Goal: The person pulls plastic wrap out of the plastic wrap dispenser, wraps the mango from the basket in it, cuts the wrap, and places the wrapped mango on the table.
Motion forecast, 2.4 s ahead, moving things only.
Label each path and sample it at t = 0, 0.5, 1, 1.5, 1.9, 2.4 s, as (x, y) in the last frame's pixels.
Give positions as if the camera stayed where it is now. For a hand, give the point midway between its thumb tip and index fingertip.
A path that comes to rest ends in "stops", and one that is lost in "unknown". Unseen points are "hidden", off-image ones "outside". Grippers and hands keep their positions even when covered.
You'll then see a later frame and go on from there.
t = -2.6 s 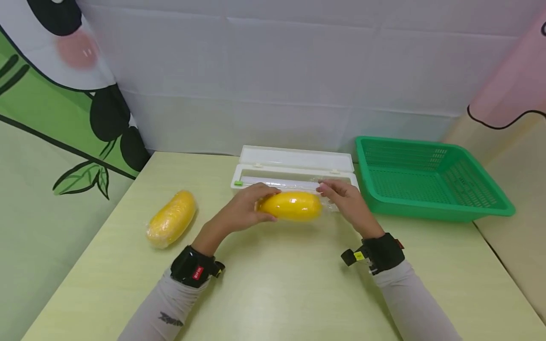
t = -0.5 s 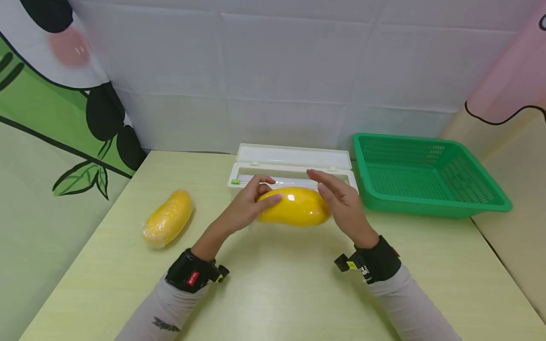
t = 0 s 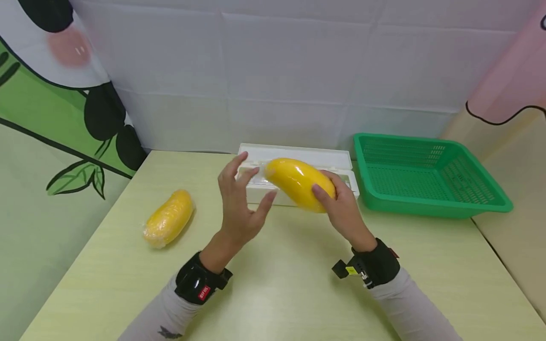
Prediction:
yellow mango in plastic wrap: (299, 184) (290, 194) (290, 196) (294, 199) (299, 199) (282, 193)
left hand: (263, 180) (264, 176) (257, 172) (272, 183) (278, 194) (255, 174)
right hand: (303, 181) (292, 189) (290, 194) (294, 191) stops

